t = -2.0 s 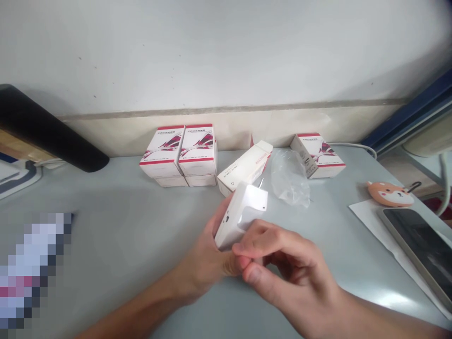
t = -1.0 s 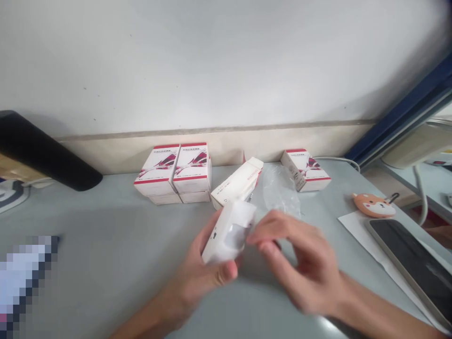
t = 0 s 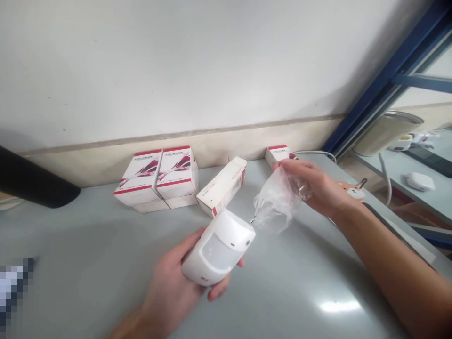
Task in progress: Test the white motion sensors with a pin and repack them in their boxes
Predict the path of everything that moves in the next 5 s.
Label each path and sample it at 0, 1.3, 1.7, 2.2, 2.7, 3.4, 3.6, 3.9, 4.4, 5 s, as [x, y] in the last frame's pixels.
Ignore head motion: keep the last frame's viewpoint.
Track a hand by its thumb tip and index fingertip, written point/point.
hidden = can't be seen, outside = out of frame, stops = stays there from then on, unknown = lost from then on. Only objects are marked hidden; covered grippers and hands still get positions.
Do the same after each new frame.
white motion sensor: [218, 249] [224, 236] [233, 230] [235, 227] [235, 234] [211, 218] [202, 217] [210, 218] [206, 224] [226, 225]
clear plastic bag: [275, 201] [231, 191] [238, 200] [237, 218] [236, 232] [209, 216] [210, 214] [210, 218] [205, 223] [224, 231]
left hand: [212, 241]/[228, 245] [199, 223]/[219, 221] [225, 241]/[226, 218] [224, 238]/[223, 219] [239, 256]/[230, 221] [194, 218]/[203, 197] [199, 219]/[191, 190] [219, 235]/[182, 196] [208, 231]/[184, 214] [193, 224]/[216, 202]
right hand: [279, 163]/[279, 181] [242, 226]/[227, 227] [243, 240]/[232, 219] [245, 254]/[229, 229] [241, 250]/[237, 242] [246, 208]/[251, 223] [246, 207]/[230, 201] [243, 206]/[237, 200] [246, 208]/[255, 219] [252, 190]/[254, 207]

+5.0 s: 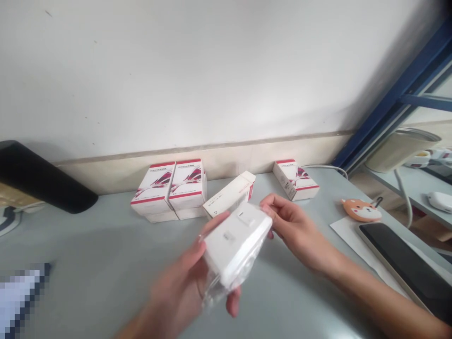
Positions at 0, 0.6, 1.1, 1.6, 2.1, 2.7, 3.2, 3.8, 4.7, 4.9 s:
white motion sensor: [237, 241] [225, 232] [224, 263] [248, 230] [281, 184] [284, 195] [261, 212] [240, 227] hidden hidden
clear plastic bag: [235, 248] [225, 231] [224, 262] [248, 229] [281, 184] [286, 193] [262, 210] [240, 226] hidden hidden
white and red detector box: [230, 195] [230, 195] [230, 195] [230, 195] [224, 209] [241, 229] [246, 228] [243, 233] [238, 239] [243, 245]
left hand: [205, 239]/[226, 216] [193, 228]/[213, 254] [213, 239]/[217, 259] [209, 246]/[221, 237] [210, 236]/[202, 229] [220, 242]/[217, 225] [224, 246]/[221, 229] [225, 263]/[206, 216] [231, 266]/[207, 230] [231, 273]/[218, 239]
right hand: [262, 207]/[264, 223] [264, 226]/[265, 235] [234, 310]/[217, 263] [255, 251]/[243, 228] [269, 201]/[294, 163] [273, 222]/[301, 172] [273, 235]/[256, 209] [258, 252]/[243, 229] [269, 253]/[253, 251] [275, 258]/[258, 259]

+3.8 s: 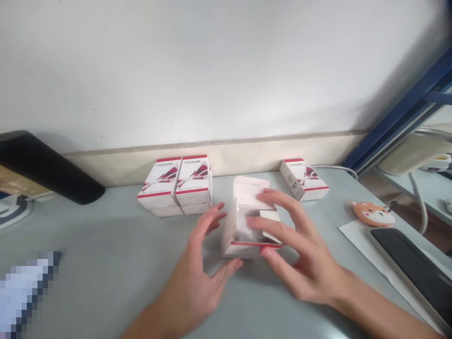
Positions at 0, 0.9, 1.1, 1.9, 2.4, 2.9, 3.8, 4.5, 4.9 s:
white and red detector box: [251, 231] [247, 237] [251, 243] [237, 228] [187, 183] [148, 172] [152, 170] stops
white and red detector box: [304, 179] [304, 179] [304, 179] [304, 179] [304, 179] [304, 179] [300, 171] [254, 234] [262, 232]
left hand: [230, 259]/[212, 212] [236, 263]/[214, 226] [236, 269]/[225, 235] [206, 228]/[194, 198] [153, 198]/[148, 182] [148, 199]/[147, 181] [203, 233]/[212, 229] [216, 227]/[222, 210] [198, 219]/[208, 206]
right hand: [266, 250]/[252, 226] [278, 252]/[262, 250] [284, 257]/[268, 259] [257, 269]/[254, 233] [202, 221]/[169, 217] [147, 203]/[126, 182] [307, 173]/[302, 174] [271, 209]/[263, 228] [275, 204]/[279, 224]

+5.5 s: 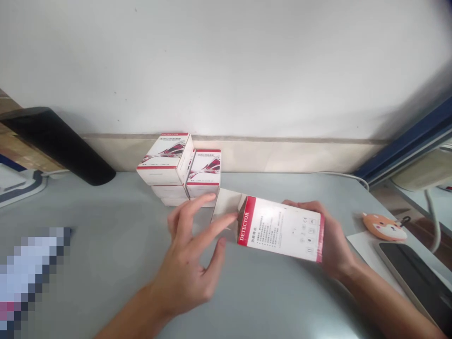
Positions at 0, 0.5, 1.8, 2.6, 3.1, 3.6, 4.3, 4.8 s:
white and red detector box: [279, 229] [268, 233] [267, 232] [288, 222] [307, 238] [323, 222] [263, 193] [263, 193]
white motion sensor in clear bag: hidden hidden [223, 228] [225, 215] [205, 219] [202, 221] [247, 255] [250, 227]
left hand: [214, 237]/[234, 220] [219, 237]/[240, 232] [220, 225]/[219, 233] [206, 206]/[198, 203] [201, 219]/[212, 218] [197, 215]/[212, 207] [240, 243]/[228, 213] [221, 216]/[221, 199]
right hand: [295, 204]/[294, 221] [286, 207]/[285, 228] [285, 206]/[279, 225] [297, 201]/[304, 217] [318, 200]/[321, 216] [339, 190]/[322, 208] [277, 261]/[256, 233] [270, 234]/[256, 211]

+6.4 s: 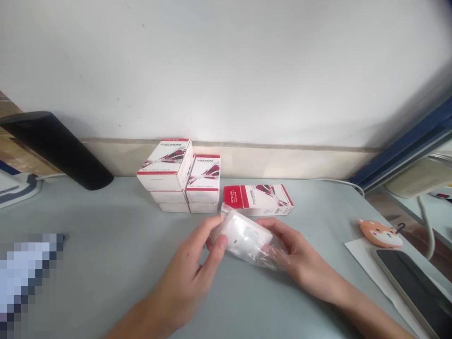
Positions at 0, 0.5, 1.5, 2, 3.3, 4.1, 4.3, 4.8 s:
white motion sensor in clear bag: [246, 238] [255, 231] [262, 231] [257, 239] [258, 238] [248, 219] [246, 220] [244, 239]
left hand: [226, 240]/[227, 218] [234, 248]/[231, 242] [221, 230]/[222, 224] [217, 233]/[220, 240] [221, 227]/[223, 233] [228, 235]/[215, 234] [222, 237]/[218, 227] [225, 255]/[243, 232]
right hand: [260, 242]/[252, 232] [278, 218]/[263, 212] [283, 215]/[272, 211] [276, 226]/[266, 217] [278, 231]/[267, 219] [294, 206]/[267, 209] [277, 222]/[261, 209] [263, 240]/[257, 230]

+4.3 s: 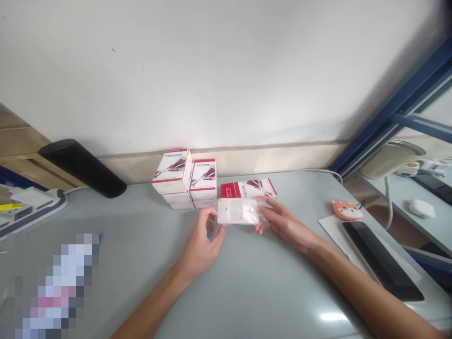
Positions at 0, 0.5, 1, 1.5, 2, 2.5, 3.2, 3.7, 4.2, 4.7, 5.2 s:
white motion sensor in clear bag: [239, 211] [239, 225] [237, 228] [239, 231] [237, 244] [243, 233] [242, 229] [238, 224] [231, 236] [231, 247] [278, 191]
left hand: [222, 226]/[218, 219] [226, 239]/[237, 220] [233, 239]/[234, 218] [236, 237]/[236, 218] [227, 223]/[239, 214] [238, 257]/[248, 226] [239, 246]/[224, 206] [233, 228]/[226, 228] [216, 216]/[200, 254] [214, 211]/[221, 218] [235, 217]/[225, 197]
right hand: [260, 210]/[251, 202] [251, 224]/[248, 218] [253, 217]/[248, 208] [258, 214]/[259, 225] [256, 217]/[257, 228] [254, 214]/[258, 230] [250, 220]/[255, 235] [259, 211]/[262, 227] [255, 235]/[257, 230] [239, 287]/[228, 234] [273, 202]/[285, 180]

